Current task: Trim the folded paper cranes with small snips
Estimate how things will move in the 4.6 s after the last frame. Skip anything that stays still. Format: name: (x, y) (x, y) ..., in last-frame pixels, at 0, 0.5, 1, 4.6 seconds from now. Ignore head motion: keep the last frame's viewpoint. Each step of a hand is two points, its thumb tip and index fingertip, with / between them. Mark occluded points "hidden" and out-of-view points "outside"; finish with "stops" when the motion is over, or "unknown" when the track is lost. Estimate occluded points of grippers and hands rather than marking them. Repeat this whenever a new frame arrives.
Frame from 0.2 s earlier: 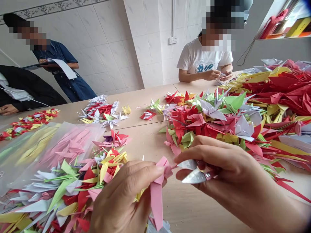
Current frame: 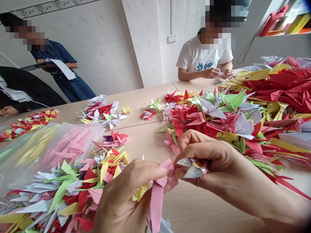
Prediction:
pink paper crane: (163, 181) (166, 186) (166, 190) (156, 181)
small metal snips: (195, 168) (197, 168) (195, 163) (191, 178)
left hand: (163, 187)/(170, 173) (162, 188)/(166, 190) (170, 190)/(163, 193) (160, 177)/(157, 167)
right hand: (171, 165)/(173, 179) (171, 180)/(198, 187) (171, 188)/(192, 193) (210, 218)/(179, 175)

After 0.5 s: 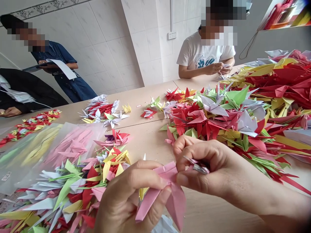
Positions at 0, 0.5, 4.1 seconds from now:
pink paper crane: (168, 184) (168, 189) (157, 180)
small metal snips: (198, 166) (196, 162) (193, 177)
left hand: (164, 187)/(167, 189) (171, 189)/(164, 192) (161, 176)/(158, 167)
right hand: (172, 179)/(200, 185) (172, 187)/(194, 192) (212, 218)/(180, 174)

